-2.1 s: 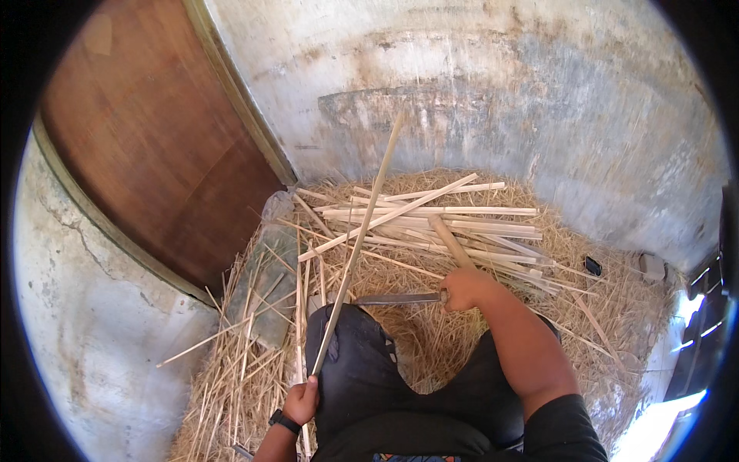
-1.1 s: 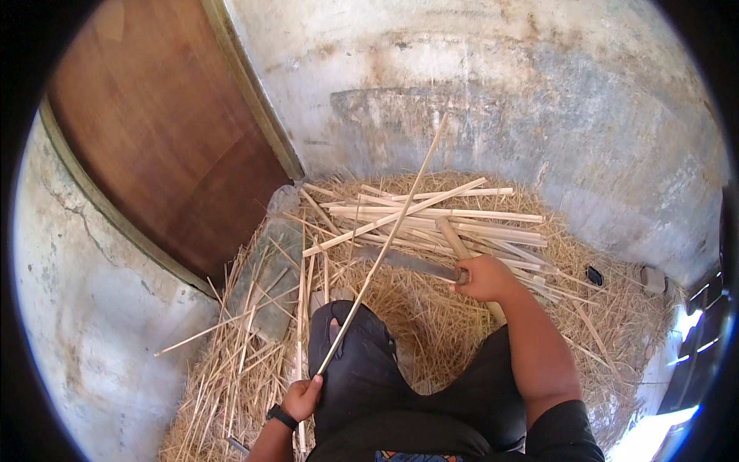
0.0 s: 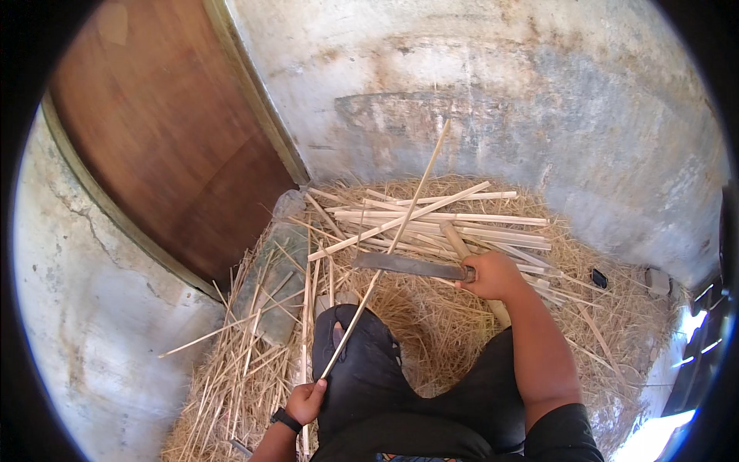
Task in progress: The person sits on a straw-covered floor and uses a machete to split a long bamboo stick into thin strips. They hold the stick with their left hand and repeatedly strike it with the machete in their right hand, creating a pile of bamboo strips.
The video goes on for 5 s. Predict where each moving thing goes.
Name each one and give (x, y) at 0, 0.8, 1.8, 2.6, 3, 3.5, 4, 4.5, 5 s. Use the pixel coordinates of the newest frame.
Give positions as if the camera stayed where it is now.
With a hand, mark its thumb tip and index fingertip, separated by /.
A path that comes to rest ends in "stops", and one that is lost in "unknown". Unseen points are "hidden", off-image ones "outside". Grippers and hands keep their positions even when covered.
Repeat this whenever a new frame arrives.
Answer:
machete: (423, 268) (412, 275) (432, 246) (405, 288) (422, 266) (410, 280) (408, 281) (403, 288) (403, 287)
right hand: (460, 281)/(472, 267) (450, 296)/(459, 284) (459, 282)/(468, 269) (444, 305)/(452, 291) (453, 292)/(463, 282) (447, 300)/(455, 285) (444, 303)/(449, 288) (442, 308)/(447, 295) (442, 306)/(447, 294)

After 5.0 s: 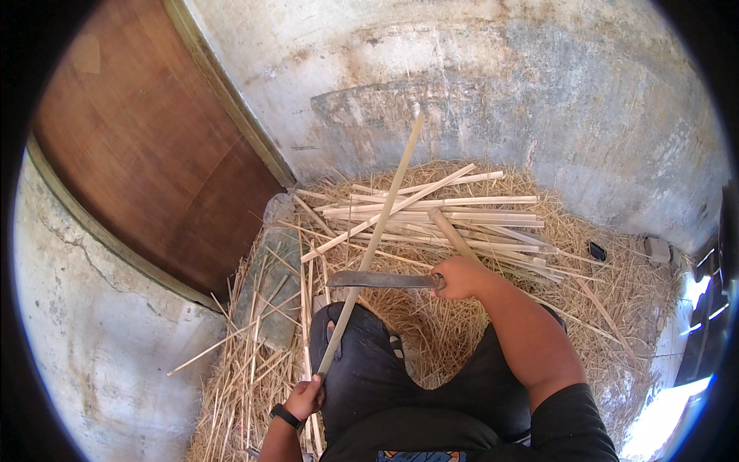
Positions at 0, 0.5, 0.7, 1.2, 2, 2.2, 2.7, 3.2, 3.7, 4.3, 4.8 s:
machete: (394, 281) (393, 281) (393, 281) (392, 281) (411, 250) (385, 294) (390, 301) (393, 298) (394, 295) (397, 282) (403, 271)
right hand: (434, 296)/(439, 283) (435, 298)/(440, 284) (434, 299)/(439, 284) (432, 298)/(438, 285) (448, 277)/(452, 265) (438, 300)/(437, 284) (439, 306)/(440, 290) (442, 301)/(445, 285) (441, 301)/(448, 286) (441, 296)/(446, 278) (443, 290)/(447, 272)

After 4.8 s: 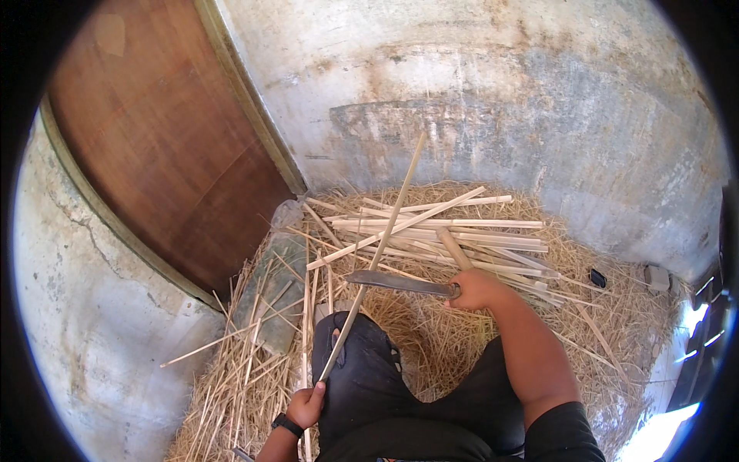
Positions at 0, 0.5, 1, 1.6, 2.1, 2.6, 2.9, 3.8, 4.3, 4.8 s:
machete: (410, 285) (408, 286) (405, 287) (403, 292) (403, 292) (404, 291) (402, 293) stops
right hand: (447, 307)/(452, 290) (445, 309)/(449, 291) (443, 310)/(447, 294) (442, 310)/(447, 294) (443, 309)/(447, 295) (443, 307)/(448, 293) (441, 310)/(447, 297) stops

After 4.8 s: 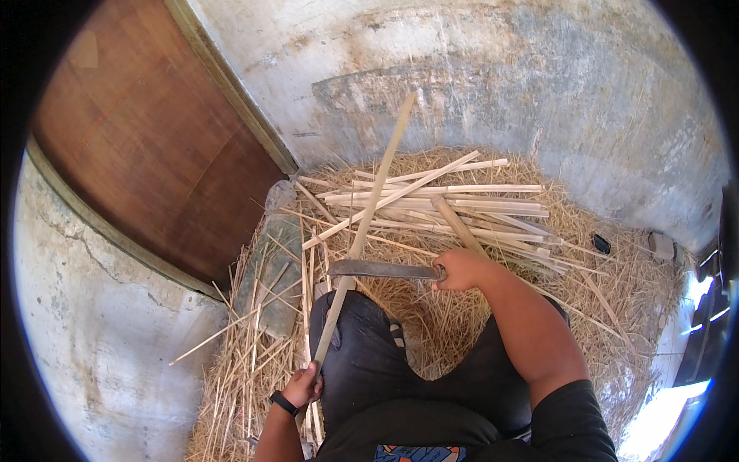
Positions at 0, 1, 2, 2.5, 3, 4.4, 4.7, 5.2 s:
machete: (394, 270) (387, 286) (414, 247) (428, 234) (438, 219) (411, 240) (396, 263) (392, 266)
right hand: (437, 289)/(442, 274) (437, 290)/(440, 277) (451, 274)/(457, 261) (458, 266)/(464, 252) (465, 252)/(475, 238) (452, 262)/(456, 252) (444, 274)/(448, 262) (438, 279)/(443, 268)

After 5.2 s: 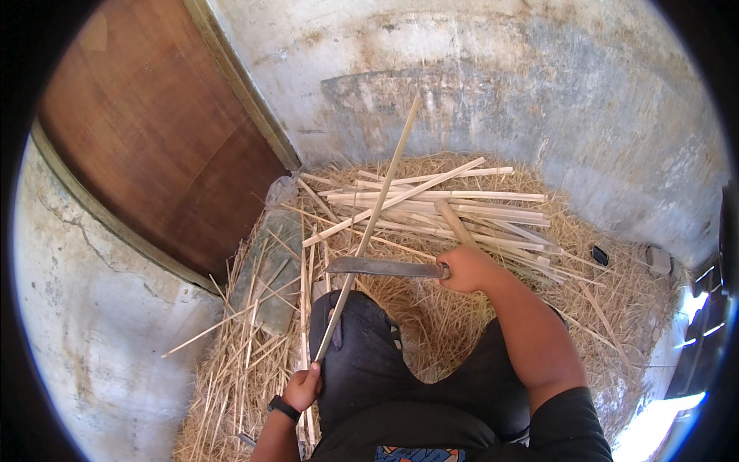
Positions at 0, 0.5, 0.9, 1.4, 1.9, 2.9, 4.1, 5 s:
machete: (395, 268) (395, 269) (394, 271) (394, 273) (395, 270) (412, 247) (412, 251) (402, 262)
right hand: (441, 283)/(446, 272) (438, 286)/(443, 275) (438, 289)/(442, 275) (438, 291)/(443, 277) (448, 282)/(446, 270) (453, 272)/(458, 258) (449, 276)/(455, 259) (444, 284)/(448, 267)

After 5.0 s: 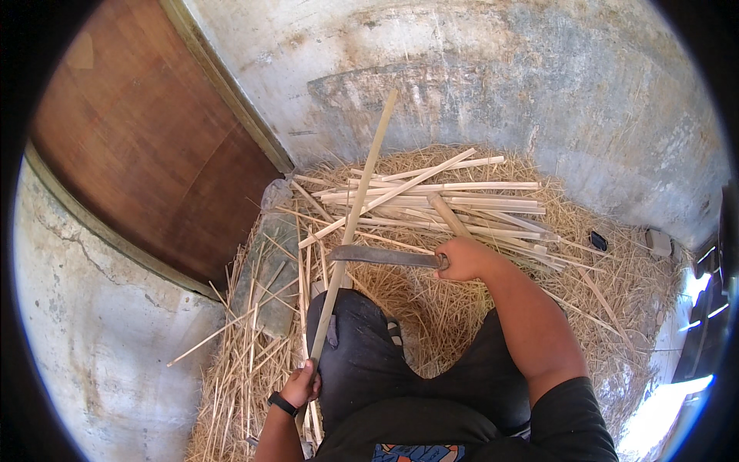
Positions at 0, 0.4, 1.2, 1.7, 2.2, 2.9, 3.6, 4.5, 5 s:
long bamboo strip: (350, 228) (350, 227) (348, 228) (337, 227) (357, 233) (370, 226) stops
machete: (396, 258) (395, 260) (392, 264) (389, 260) (389, 269) (394, 264) (409, 239) (400, 258) (398, 262)
right hand: (439, 278)/(442, 261) (439, 280)/(439, 261) (437, 283)/(438, 267) (434, 278)/(439, 261) (434, 286)/(438, 269) (442, 274)/(447, 260) (447, 263)/(454, 252) (442, 276)/(444, 259) (437, 280)/(441, 264)

